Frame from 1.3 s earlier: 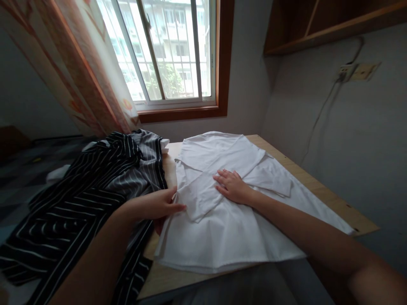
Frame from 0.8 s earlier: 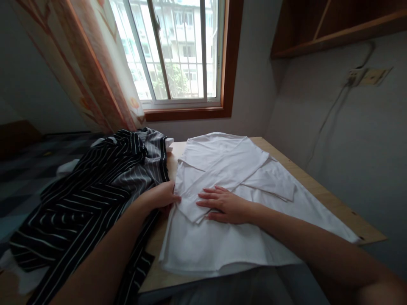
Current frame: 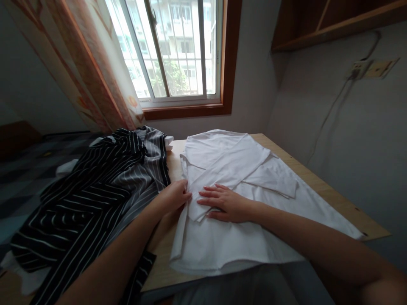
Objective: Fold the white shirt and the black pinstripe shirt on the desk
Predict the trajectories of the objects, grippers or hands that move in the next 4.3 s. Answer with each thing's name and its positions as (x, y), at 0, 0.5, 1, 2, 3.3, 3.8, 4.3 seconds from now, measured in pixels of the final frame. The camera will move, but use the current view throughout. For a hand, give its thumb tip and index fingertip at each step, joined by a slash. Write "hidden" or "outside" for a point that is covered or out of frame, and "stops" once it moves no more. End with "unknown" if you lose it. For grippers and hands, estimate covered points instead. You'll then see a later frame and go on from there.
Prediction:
left hand: (191, 194)/(191, 191) (197, 196)/(196, 192) (199, 197)/(195, 187) (198, 183)/(192, 173) (200, 166)/(197, 155) (198, 163)/(191, 149) (199, 162)/(194, 156)
right hand: (207, 217)/(197, 203) (208, 217)/(198, 204) (203, 238)/(184, 228) (194, 261)/(198, 256) (196, 257)/(196, 253) (197, 255)/(197, 255) (198, 257)/(199, 254)

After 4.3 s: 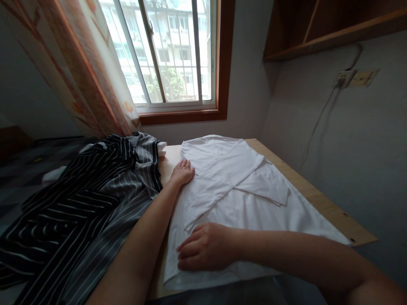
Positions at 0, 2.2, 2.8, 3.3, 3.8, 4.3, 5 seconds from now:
white collared shirt: (228, 198) (220, 193) (220, 192) (219, 194) (219, 193) (221, 191) (216, 189)
left hand: (193, 168)/(188, 162) (198, 199)/(198, 187) (197, 200)/(197, 188) (197, 200)/(197, 188) (197, 199)/(198, 188) (241, 206)/(247, 194) (272, 196)/(270, 180)
right hand: (185, 269)/(187, 266) (266, 173)/(272, 173) (273, 175)/(269, 176) (272, 188)/(270, 189) (281, 210)/(274, 203) (288, 215)/(281, 210) (294, 220)/(284, 215)

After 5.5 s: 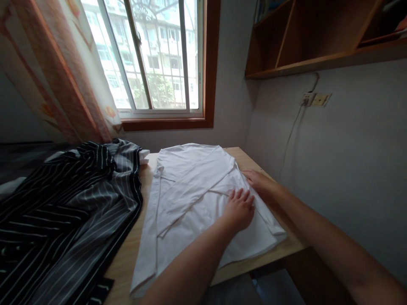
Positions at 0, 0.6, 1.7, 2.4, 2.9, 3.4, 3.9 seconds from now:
white collared shirt: (197, 199) (197, 199) (198, 199) (198, 199) (198, 199) (199, 200) (205, 205)
left hand: (255, 208)/(255, 197) (255, 208)/(255, 197) (256, 209)/(254, 197) (256, 208)/(254, 197) (256, 209)/(255, 196) (257, 209)/(255, 198) (224, 201)/(226, 192)
right hand: (248, 178)/(241, 174) (234, 169)/(232, 166) (233, 163)/(231, 158) (236, 163)/(232, 162) (232, 161)/(229, 156) (226, 166)/(227, 162) (230, 173)/(232, 167)

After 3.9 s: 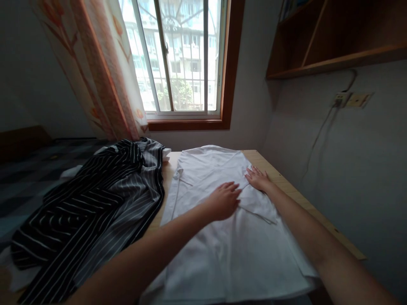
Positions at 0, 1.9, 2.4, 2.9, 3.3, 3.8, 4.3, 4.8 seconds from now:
white collared shirt: (219, 203) (216, 202) (216, 190) (217, 195) (218, 204) (219, 198) (219, 196) (221, 201)
left hand: (238, 201)/(241, 192) (180, 148)/(179, 148) (167, 129)/(167, 130) (158, 176)/(157, 175) (161, 214)/(166, 207) (171, 208)/(179, 202) (186, 206)/(193, 199) (178, 215)/(192, 208)
right hand: (246, 175)/(248, 169) (241, 147)/(242, 147) (247, 127)/(248, 128) (270, 169)/(273, 168) (274, 200)/(270, 191) (271, 200)/(262, 185) (256, 197)/(245, 192) (264, 199)/(255, 194)

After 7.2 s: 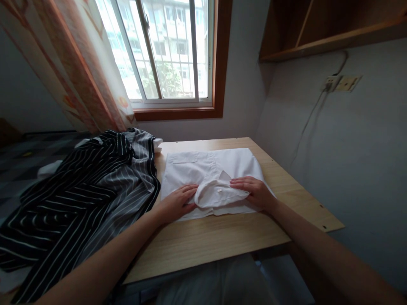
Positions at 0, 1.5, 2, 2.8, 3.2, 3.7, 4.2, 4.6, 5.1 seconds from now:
left hand: (197, 204)/(203, 191) (197, 215)/(201, 195) (194, 214)/(202, 194) (187, 200)/(195, 192) (184, 203)/(197, 196) (181, 202)/(187, 194) (167, 189)/(158, 203) (172, 193)/(159, 203) (175, 192)/(162, 199)
right hand: (241, 192)/(230, 187) (237, 201)/(227, 197) (243, 212)/(229, 208) (239, 194)/(225, 192) (242, 195)/(228, 193) (242, 197)/(228, 193) (266, 168)/(264, 165) (255, 170)/(259, 178) (257, 172)/(259, 177)

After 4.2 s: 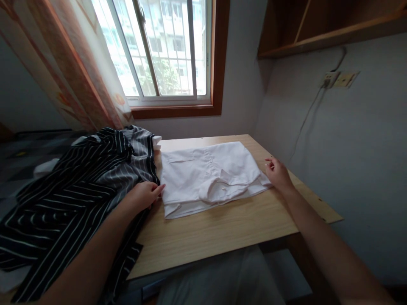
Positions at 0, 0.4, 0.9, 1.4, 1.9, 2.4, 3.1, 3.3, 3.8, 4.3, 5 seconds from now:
white collared shirt: (211, 176) (212, 176) (212, 177) (214, 178) (214, 179) (213, 179) (211, 181) (210, 181) (211, 184) (211, 189) (211, 193)
left hand: (167, 186)/(158, 200) (172, 190)/(160, 200) (175, 189)/(163, 196) (174, 189)/(166, 193) (173, 199)/(159, 203) (170, 201)/(160, 201) (184, 195)/(183, 182) (184, 195)/(184, 181) (182, 202)/(182, 186) (205, 165)/(205, 156) (199, 168)/(193, 159)
right hand: (266, 164)/(263, 161) (255, 166)/(259, 174) (257, 168)/(259, 173) (260, 167)/(261, 173) (261, 173)/(267, 177) (263, 177)/(265, 177) (237, 167)/(238, 159) (239, 164)/(243, 158) (243, 167)/(246, 161) (215, 164)/(211, 158) (231, 159)/(234, 154)

